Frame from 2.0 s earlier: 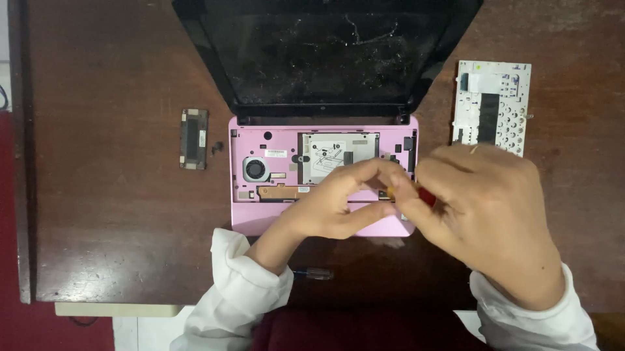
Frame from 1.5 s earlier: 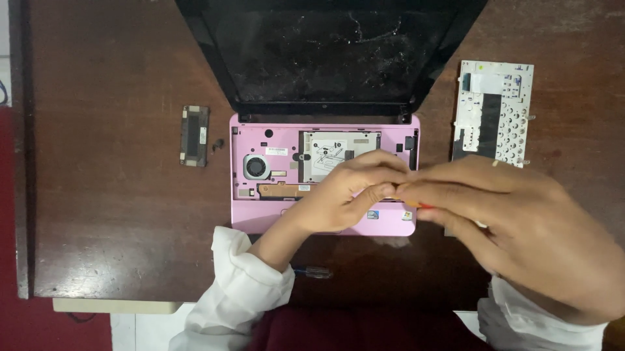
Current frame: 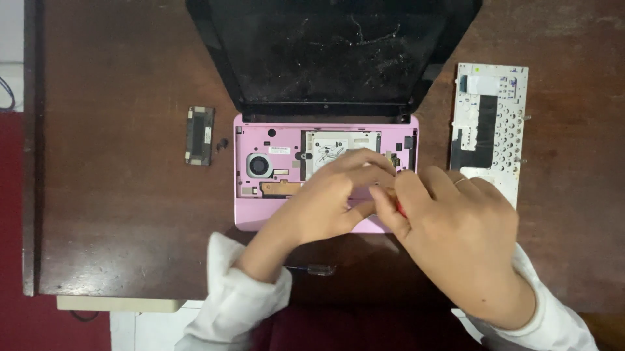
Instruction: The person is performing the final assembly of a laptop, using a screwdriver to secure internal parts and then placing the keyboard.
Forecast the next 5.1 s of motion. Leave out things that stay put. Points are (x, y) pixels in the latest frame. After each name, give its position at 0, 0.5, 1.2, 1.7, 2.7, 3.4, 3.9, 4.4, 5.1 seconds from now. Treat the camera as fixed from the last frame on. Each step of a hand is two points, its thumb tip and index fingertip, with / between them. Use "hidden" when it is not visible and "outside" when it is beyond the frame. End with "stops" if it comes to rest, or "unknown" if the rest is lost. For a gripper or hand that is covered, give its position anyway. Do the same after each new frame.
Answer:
yellow screwdriver with red cap: (394, 198) (426, 211) (372, 199) (335, 193) (338, 183) (342, 200) (335, 187) (333, 186) (342, 196)
left hand: (382, 201)/(398, 194) (322, 199)/(320, 176) (316, 201)/(314, 185) (315, 201)/(310, 176) (323, 185)/(342, 185) (331, 202)/(345, 188) (338, 221)/(341, 157) (330, 190)/(348, 176) (332, 201)/(340, 182)
right hand: (376, 179)/(418, 205) (411, 197)/(461, 219) (362, 196)/(390, 199) (335, 217)/(349, 211) (337, 220)/(289, 181) (317, 258)/(345, 182) (327, 192)/(391, 207) (386, 225)/(322, 194) (314, 220)/(381, 204)

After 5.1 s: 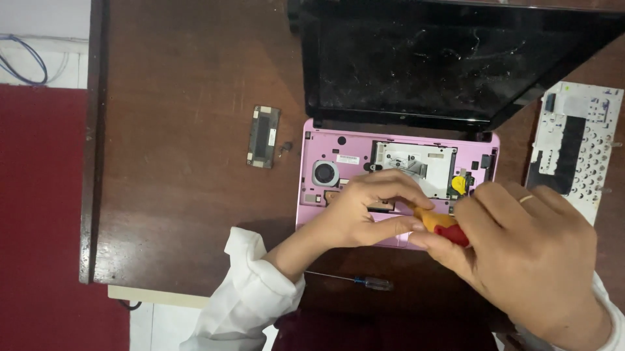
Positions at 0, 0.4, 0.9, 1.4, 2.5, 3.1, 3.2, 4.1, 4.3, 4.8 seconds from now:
yellow screwdriver with red cap: (436, 222) (439, 229) (438, 212) (415, 213) (413, 209) (413, 223) (434, 226) (609, 200) (580, 201) (518, 161)
left hand: (419, 224)/(430, 205) (419, 216)/(427, 202) (422, 234)/(434, 197) (423, 215)/(441, 209) (412, 225)/(419, 148) (370, 165)/(384, 144) (368, 171)/(386, 150) (377, 170)/(397, 155) (385, 175)/(398, 154) (391, 170)/(398, 150)
right hand: (404, 244)/(479, 234) (428, 263)/(411, 202) (411, 225)/(458, 208) (471, 264)/(420, 244) (445, 239)/(433, 230) (417, 224)/(419, 244) (410, 211)/(442, 226) (612, 166)/(605, 153) (577, 170)/(564, 149) (524, 184)/(551, 151)

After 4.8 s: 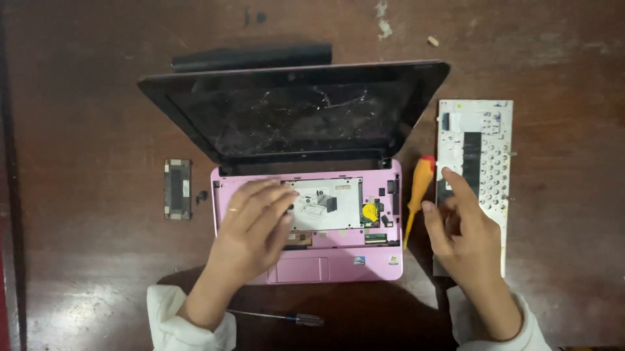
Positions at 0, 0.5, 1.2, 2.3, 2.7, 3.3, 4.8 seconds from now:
yellow screwdriver with red cap: (419, 193) (419, 193) (419, 193) (419, 193) (419, 193) (419, 193) (432, 193)
pink laptop: (306, 168) (306, 168) (305, 169) (309, 190) (306, 166) (311, 163) (311, 163)
left hand: (292, 215)/(295, 195) (302, 282)/(273, 216) (312, 241)/(282, 185) (311, 244)/(289, 194) (313, 242)/(284, 184) (313, 250)/(269, 184) (231, 173)/(175, 133)
right hand: (429, 207)/(446, 174) (431, 162)/(448, 124) (342, 121)/(358, 99) (371, 183)/(364, 173) (338, 87)/(347, 78) (411, 167)/(431, 137) (418, 200)/(441, 185)

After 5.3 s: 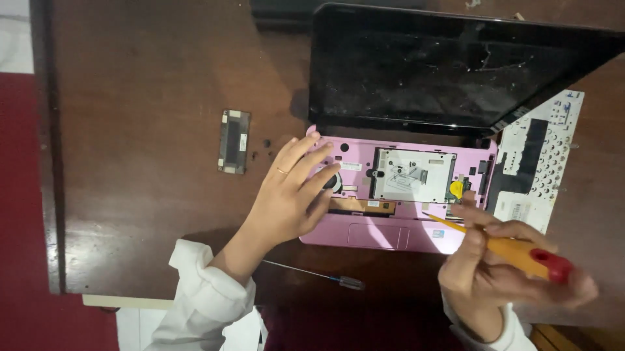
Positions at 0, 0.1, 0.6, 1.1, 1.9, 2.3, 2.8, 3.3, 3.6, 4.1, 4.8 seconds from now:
yellow screwdriver with red cap: (508, 250) (481, 237) (420, 235) (376, 211) (351, 210) (300, 191) (324, 218) (349, 228) (344, 234) (353, 231) (349, 231)
left hand: (330, 187)/(337, 167) (327, 184)/(332, 166) (329, 199)/(333, 193) (337, 215)/(340, 202) (333, 225)/(337, 196) (328, 217)/(336, 195) (347, 208)/(345, 177) (359, 213)/(354, 202) (351, 203)/(361, 196) (348, 218)/(379, 196) (349, 199)/(365, 206)
right hand: (484, 224)/(583, 289) (470, 220)/(555, 267) (427, 253)/(489, 270) (412, 242)/(383, 209) (368, 227)/(357, 199) (389, 217)/(378, 202) (348, 210)/(366, 196) (326, 219)/(405, 214) (423, 224)/(358, 198) (345, 217)/(395, 208) (384, 224)/(337, 204)

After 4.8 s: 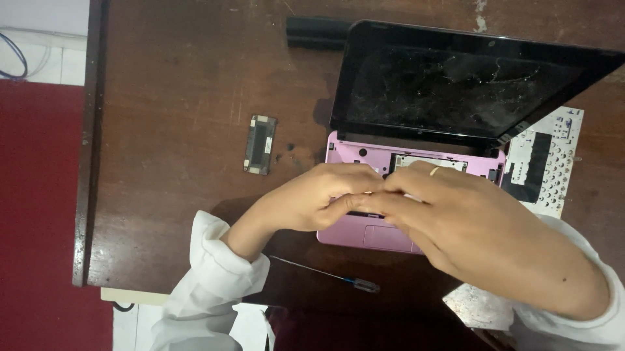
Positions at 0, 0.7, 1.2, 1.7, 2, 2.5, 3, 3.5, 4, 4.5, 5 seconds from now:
yellow screwdriver with red cap: (382, 205) (377, 202) (377, 206) (378, 205) (379, 205) (379, 205) (385, 206) (392, 209) (378, 207) (394, 198) (370, 211)
left hand: (370, 196)/(383, 204) (374, 208)/(394, 199) (371, 221)/(390, 201) (367, 206)/(386, 209) (371, 220)/(392, 194) (374, 211)/(379, 200) (384, 233)/(399, 204) (384, 216)/(396, 199) (382, 233)/(390, 204) (360, 196)/(383, 205) (352, 165)/(358, 165)
right hand: (402, 218)/(360, 198) (410, 222)/(354, 207) (359, 213)/(388, 192) (415, 214)/(358, 207) (369, 222)/(404, 201) (367, 265)/(417, 183) (378, 231)/(436, 222) (376, 254)/(383, 155) (371, 230)/(397, 201) (365, 241)/(355, 187) (369, 226)/(374, 229)

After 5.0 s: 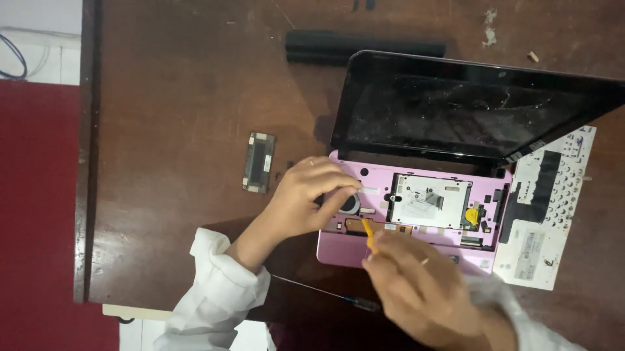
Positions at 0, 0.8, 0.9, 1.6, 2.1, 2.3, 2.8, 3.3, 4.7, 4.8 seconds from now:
yellow screwdriver with red cap: (372, 240) (448, 227) (444, 227) (414, 202) (416, 217) (427, 203) (440, 218) (442, 195) (444, 205) (443, 206)
left hand: (355, 190)/(361, 190) (374, 209)/(379, 192) (373, 207)/(379, 191) (380, 216)/(380, 191) (428, 248)/(426, 197) (412, 215)/(425, 204) (433, 221)/(454, 187) (434, 208)/(440, 197) (431, 228)/(444, 190) (430, 226)/(436, 197)
right hand: (371, 255)/(377, 260) (445, 238)/(461, 236) (441, 239)/(457, 237) (423, 228)/(437, 239) (421, 232)/(424, 211) (406, 195)/(444, 201) (472, 228)/(441, 220) (428, 177)/(459, 212) (435, 213)/(456, 207) (431, 204)/(475, 223)

